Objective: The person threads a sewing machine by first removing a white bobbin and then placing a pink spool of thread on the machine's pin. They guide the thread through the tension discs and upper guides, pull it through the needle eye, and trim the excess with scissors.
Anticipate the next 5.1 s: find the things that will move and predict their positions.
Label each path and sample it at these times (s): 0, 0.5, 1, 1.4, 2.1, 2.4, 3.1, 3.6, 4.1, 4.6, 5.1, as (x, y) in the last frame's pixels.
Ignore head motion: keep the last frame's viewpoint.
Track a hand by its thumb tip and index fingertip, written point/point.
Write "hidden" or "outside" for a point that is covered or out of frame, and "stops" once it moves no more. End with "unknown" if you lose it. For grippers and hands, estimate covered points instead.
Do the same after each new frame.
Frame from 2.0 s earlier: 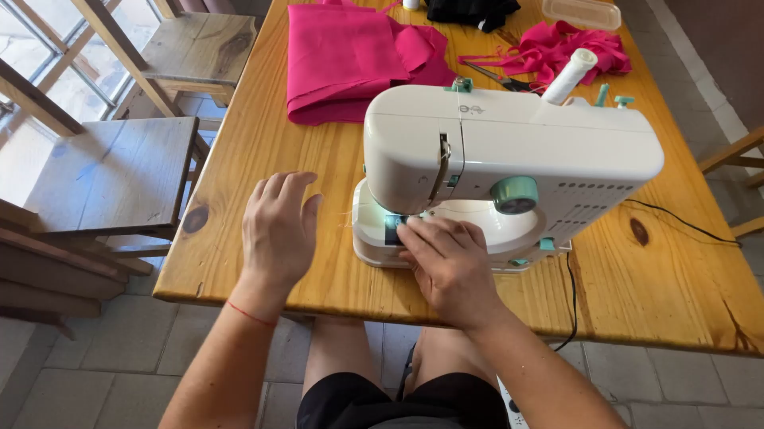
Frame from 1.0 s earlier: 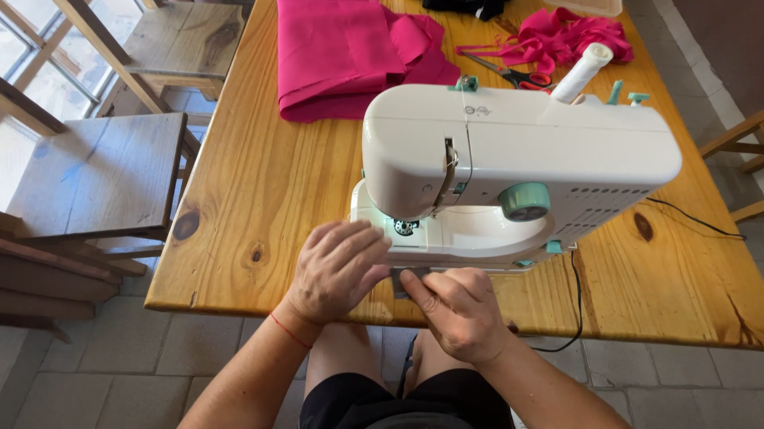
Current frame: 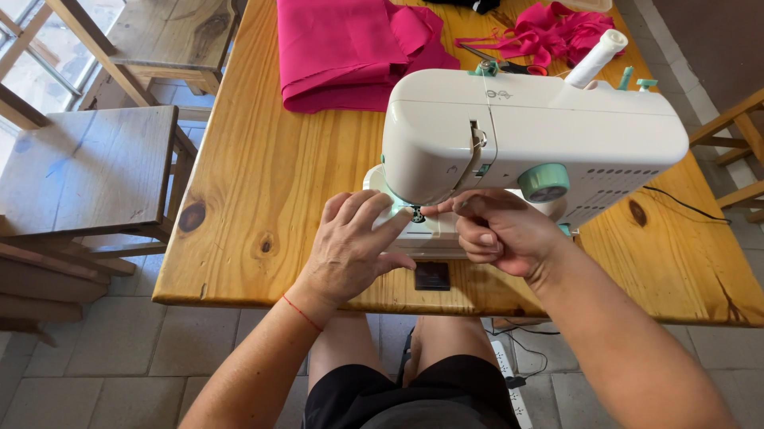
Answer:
metal bobbin with white thread: (417, 214) (418, 214) (415, 213) (419, 226) (428, 253) (430, 297) (697, 352) (637, 272) (607, 233) (629, 229) (629, 229)
left hand: (421, 266)/(409, 215) (418, 219)/(409, 217) (404, 227)/(399, 234) (394, 227)/(395, 233) (419, 244)/(419, 253) (386, 215)/(379, 200) (361, 194)/(361, 151) (357, 203)/(345, 210) (310, 182)/(312, 162) (401, 238)/(401, 250) (413, 241)/(415, 244)
right hand: (457, 209)/(438, 207) (466, 213)/(434, 209) (470, 207)/(425, 207) (469, 209)/(425, 210) (421, 262)/(420, 241) (436, 300)/(425, 290) (707, 358)/(696, 342) (638, 221)/(648, 216) (608, 241)/(617, 235) (655, 212)/(662, 219) (580, 250)/(587, 245)

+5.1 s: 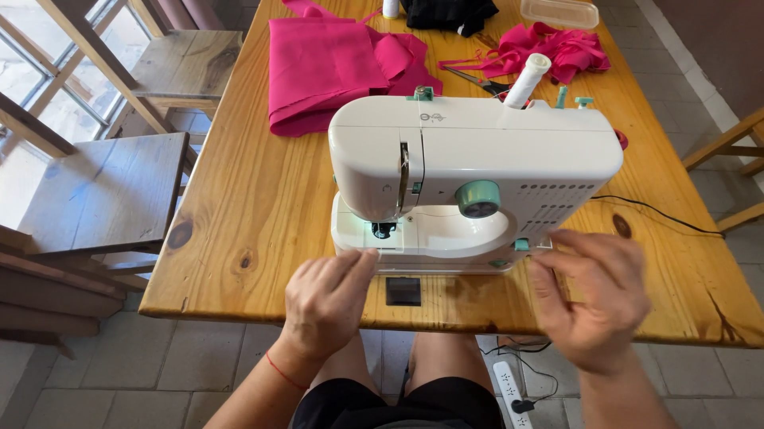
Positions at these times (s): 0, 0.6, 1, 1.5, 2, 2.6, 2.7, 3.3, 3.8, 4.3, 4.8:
small white thread spool: (526, 81) (526, 81) (526, 81) (526, 81) (526, 81) (526, 81) (526, 81) outside (575, 417) (733, 305) (538, 308)
left hand: (372, 253)/(374, 255) (388, 269)/(385, 266) (349, 217)/(349, 201) (396, 166)/(398, 171) (378, 212)/(377, 230) (220, 313)/(211, 276) (218, 274)/(213, 250) (339, 188)/(338, 186) (535, 379)/(576, 304) outside (397, 402)/(401, 379)
right hand: (532, 260)/(540, 255) (413, 233)/(398, 226) (419, 260)/(400, 242) (440, 283)/(418, 269) (459, 277)/(440, 264) (572, 180)/(574, 169) (597, 113)/(605, 93) outside outside/(525, 412) (724, 312)/(734, 255) (533, 325)/(534, 302)

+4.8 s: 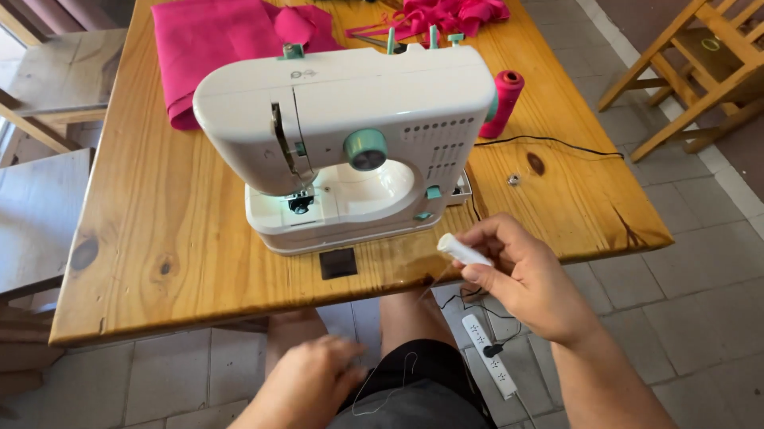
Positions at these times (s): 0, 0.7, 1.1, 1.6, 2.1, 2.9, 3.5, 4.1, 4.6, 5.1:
small white thread spool: (464, 253) (415, 339) (422, 327) (441, 278) (460, 328) (500, 251) (491, 250) (527, 174) (509, 163) (513, 153)
left hand: (362, 373)/(363, 351) (408, 288)/(397, 315) (415, 304)/(402, 322) (426, 308)/(415, 332) (447, 295)/(442, 321) (483, 288)/(480, 315) (473, 282)/(469, 305) (468, 311)/(464, 327) (412, 314)/(408, 327) (411, 320)/(405, 330)
right hand: (465, 270)/(463, 248) (433, 336)/(430, 319) (447, 323)/(443, 308) (447, 292)/(448, 278) (471, 327)/(467, 317) (508, 271)/(516, 254) (497, 265)/(496, 251) (534, 177)/(536, 163) (511, 158)/(505, 127) (470, 181)/(469, 178)

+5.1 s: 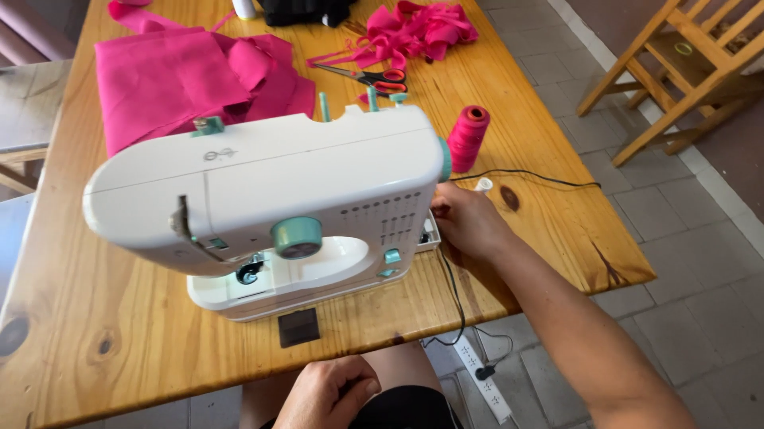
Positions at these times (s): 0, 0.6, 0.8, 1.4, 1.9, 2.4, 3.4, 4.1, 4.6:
empty metal bobbin: hidden (420, 108) (347, 70) (376, 82) (375, 83) (374, 85) (375, 100) (363, 43) (363, 43)
left hand: (377, 382)/(371, 394) (321, 372)/(318, 382) (290, 371)/(291, 381) (253, 341)/(258, 347) (252, 334)/(258, 342) (255, 337)/(260, 345) (249, 340)/(254, 345) (230, 340)/(239, 344) (165, 341)/(172, 326)
right hand: (438, 217)/(436, 215) (428, 119)/(417, 94) (358, 82)/(335, 57) (385, 89)/(366, 77) (392, 92)/(368, 73) (389, 94)/(372, 78) (398, 97)/(369, 69) (417, 65)/(369, 53) (469, 114)/(463, 87)

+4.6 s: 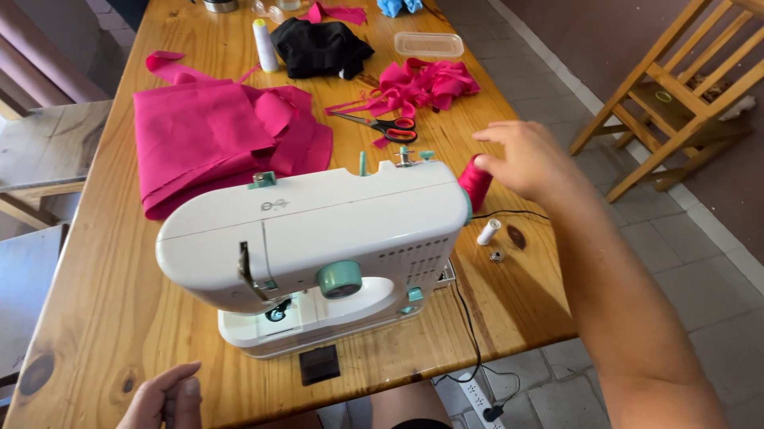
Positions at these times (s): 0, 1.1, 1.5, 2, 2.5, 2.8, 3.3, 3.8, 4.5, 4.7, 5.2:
large pink thread cone: (475, 182) (497, 10) outside (424, 12) (410, 30) (408, 3) outside (403, 159) (390, 142) stops
left hand: (188, 379)/(195, 364) (254, 22)/outside outside outside (369, 21)/(360, 26) (263, 27)/(259, 31) (362, 67)/(377, 83) (243, 51)/(210, 78) (268, 12)/(228, 33) outside/(279, 26) (164, 28)/(159, 39)
right hand: (479, 162)/(472, 137) (511, 45)/outside outside (452, 33)/outside (433, 56)/(436, 9) (438, 36)/outside (447, 3)/outside (413, 171)/(395, 150) (393, 87)/(361, 57) (294, 36)/(264, 20) (374, 98)/(376, 100)

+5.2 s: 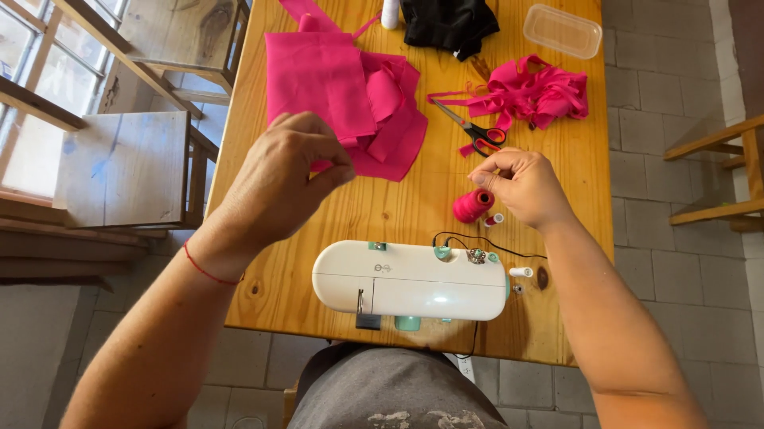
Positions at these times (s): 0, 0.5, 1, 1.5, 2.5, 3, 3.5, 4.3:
left hand: (351, 172)/(346, 175) (298, 117)/(302, 126) (372, 137)/(371, 141) (299, 153)/(296, 160) (374, 141)/(373, 133) (375, 140)/(375, 130) (391, 165)/(388, 166) (391, 234)/(378, 243)
right hand: (471, 177)/(472, 178) (480, 164)/(480, 170) (383, 164)/(374, 114) (479, 110)/(479, 108) (480, 129)/(479, 132) (432, 168)/(419, 108) (402, 188)/(391, 149) (401, 242)/(400, 238)

